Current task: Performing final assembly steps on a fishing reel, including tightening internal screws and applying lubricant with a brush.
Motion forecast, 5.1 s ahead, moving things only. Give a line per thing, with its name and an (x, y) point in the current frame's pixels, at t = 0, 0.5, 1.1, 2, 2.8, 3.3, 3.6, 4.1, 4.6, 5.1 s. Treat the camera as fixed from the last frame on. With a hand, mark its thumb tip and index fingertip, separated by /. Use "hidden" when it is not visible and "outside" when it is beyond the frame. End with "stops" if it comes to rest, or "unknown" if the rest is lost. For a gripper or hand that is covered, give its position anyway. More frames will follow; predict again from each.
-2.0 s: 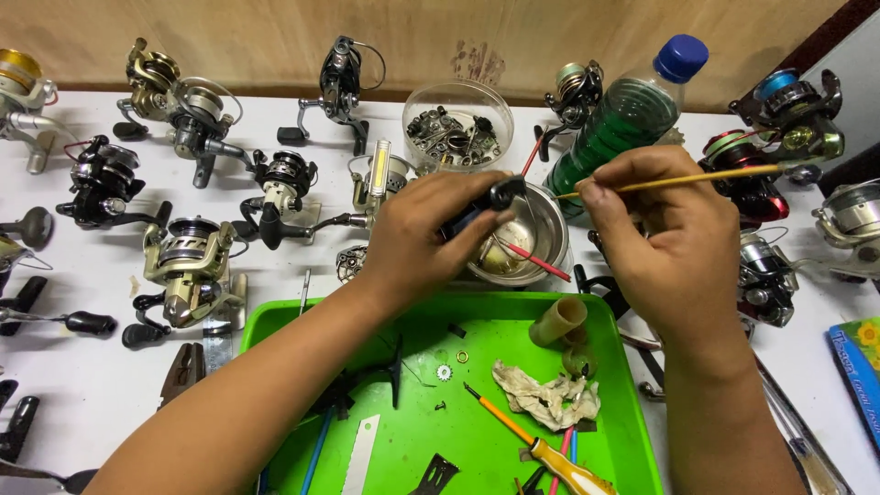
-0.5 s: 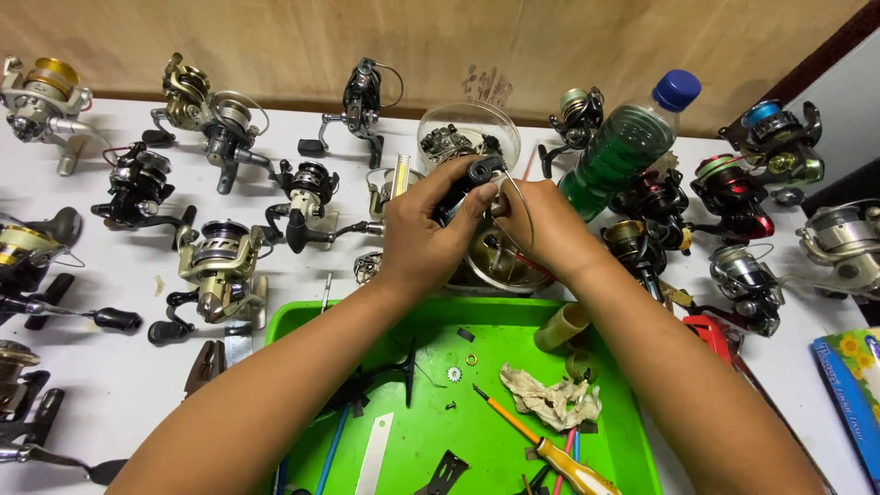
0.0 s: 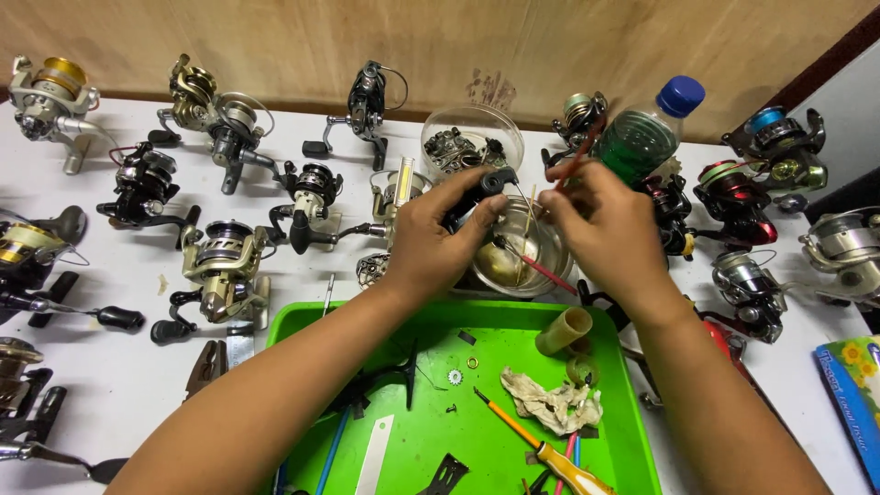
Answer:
black reel rotor with wire bail: (474, 201) (490, 222) (490, 226) (496, 230) (502, 233) (502, 233) (497, 235) stops
long orange-red paintbrush: (575, 161) (684, 131) (666, 155) (675, 175) (667, 174) (682, 173) (674, 176) (693, 176) (680, 176) (679, 181)
left hand: (500, 197)/(496, 172) (519, 230)/(515, 200) (519, 234)/(516, 201) (522, 241)/(523, 203) (525, 243)/(524, 209) (526, 244)/(523, 209) (523, 243)/(524, 207) (522, 242)/(518, 205) stops
right hand: (547, 196)/(547, 174) (593, 172)/(607, 147) (577, 187)/(593, 170) (583, 200)/(598, 181) (578, 210)/(579, 193) (596, 202)/(600, 190) (588, 203)/(591, 191) (600, 193)/(606, 186) (595, 202)/(598, 192) (594, 199)/(601, 190)

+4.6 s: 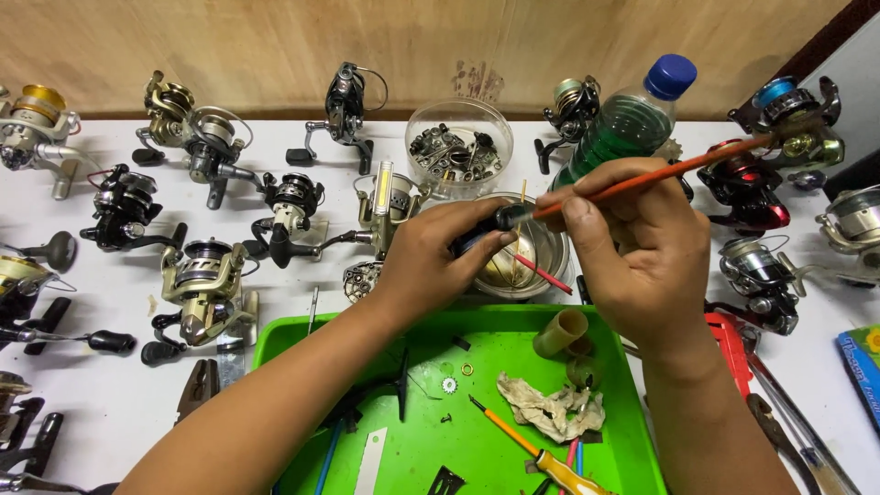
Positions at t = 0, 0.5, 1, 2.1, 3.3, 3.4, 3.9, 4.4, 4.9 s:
black reel rotor with wire bail: (478, 234) (478, 231) (480, 234) (484, 235) (479, 232) (479, 232) (484, 237) (481, 239) (472, 251)
long orange-red paintbrush: (657, 173) (657, 180) (642, 210) (638, 186) (659, 187) (654, 195) (652, 186) (654, 187) (715, 172)
left hand: (506, 241)/(503, 203) (507, 241)/(502, 201) (509, 243)/(504, 207) (511, 243)/(508, 207) (507, 237)/(506, 204) (507, 238)/(505, 205) (510, 243)/(508, 210) (507, 246)/(510, 209) (475, 200)/(487, 194)
right hand: (574, 202)/(577, 190) (573, 198)/(580, 188) (560, 222)/(553, 203) (561, 205)/(570, 180) (572, 210)/(573, 186) (568, 212)/(573, 189) (562, 213)/(564, 196) (573, 209)/(576, 198) (621, 176)/(635, 173)

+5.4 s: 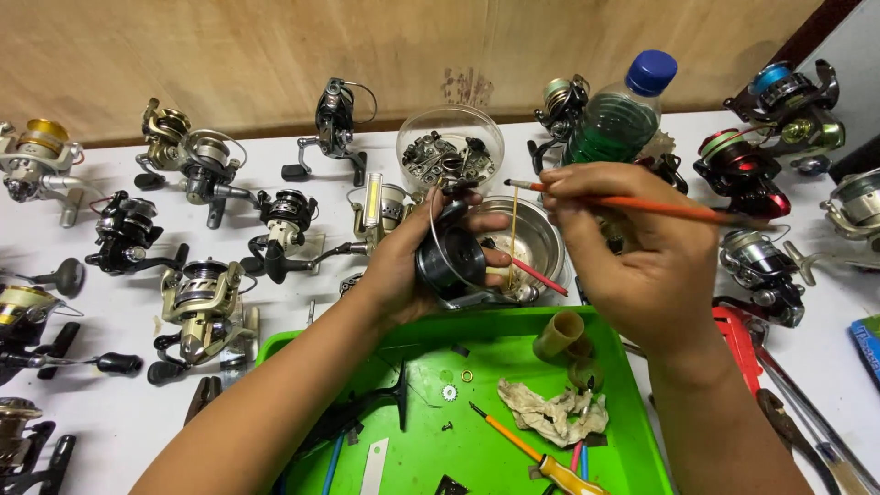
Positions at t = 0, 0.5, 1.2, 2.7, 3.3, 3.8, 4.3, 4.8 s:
black reel rotor with wire bail: (451, 256) (475, 287) (487, 272) (470, 227) (477, 252) (483, 249) (467, 223) (434, 200)
long orange-red paintbrush: (641, 205) (510, 207) (537, 179) (538, 190) (540, 195) (550, 192) (553, 179) (533, 220)
left hand: (436, 193)/(482, 201) (481, 227)/(517, 230) (484, 240)/(512, 230) (484, 224)/(474, 200) (502, 285)/(493, 208) (507, 285)/(490, 210) (492, 264)/(477, 186) (409, 185)/(436, 166)
right hand: (553, 199)/(553, 193) (505, 228)/(506, 222) (522, 194)/(520, 207) (525, 204)/(520, 202) (536, 226)/(518, 196) (541, 234)/(530, 219) (532, 218)/(521, 196) (515, 236)/(509, 224)

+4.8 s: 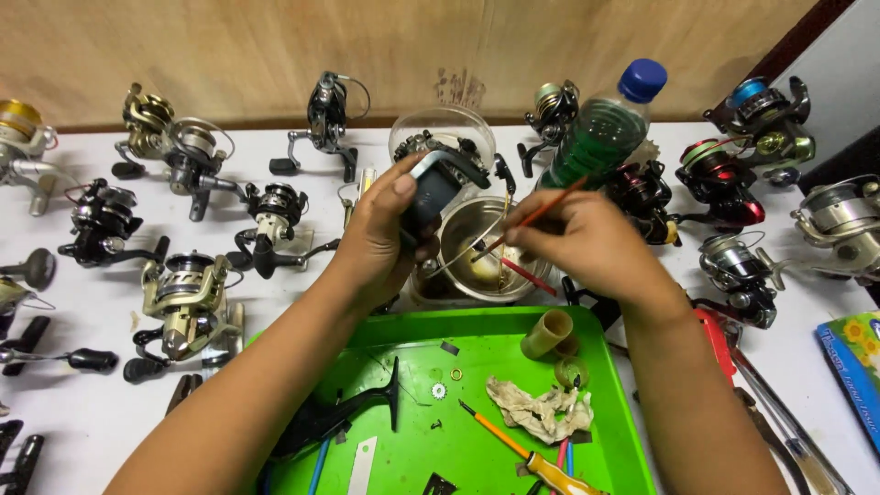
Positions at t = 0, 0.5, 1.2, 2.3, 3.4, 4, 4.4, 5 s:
black reel rotor with wire bail: (432, 195) (441, 201) (469, 233) (479, 243) (474, 252) (476, 254) (484, 261) (480, 262)
long orange-red paintbrush: (531, 217) (535, 279) stops
left hand: (408, 179)/(433, 162) (413, 170)/(446, 192) (461, 200)/(497, 185) (461, 198)/(489, 192) (466, 210)/(476, 205) (472, 219)/(491, 206) (485, 230)/(505, 214) (473, 205)/(489, 215)
right hand: (510, 233)/(504, 222) (529, 204)/(534, 158) (524, 193)/(517, 176) (519, 215)/(532, 164) (521, 209)/(526, 191) (532, 214)/(525, 190) (547, 230)/(553, 209) (519, 251)/(510, 249)

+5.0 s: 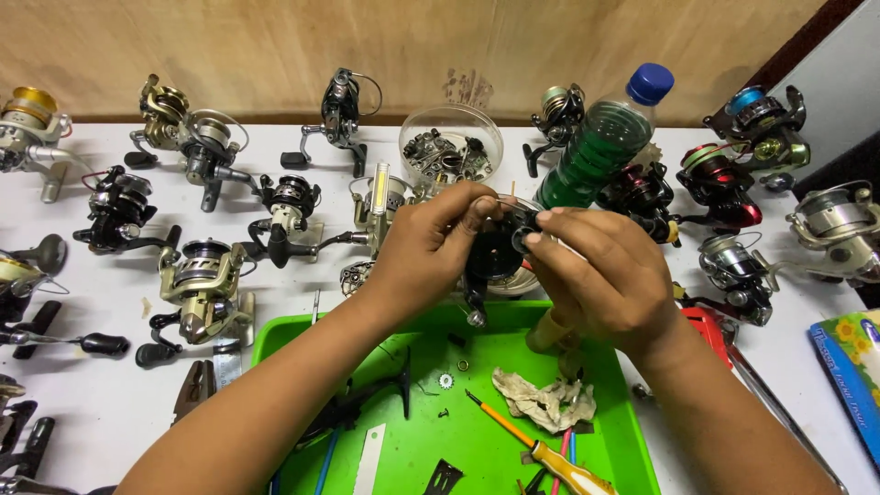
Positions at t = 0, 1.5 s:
left hand: (489, 198)/(504, 208) (505, 230)/(519, 221)

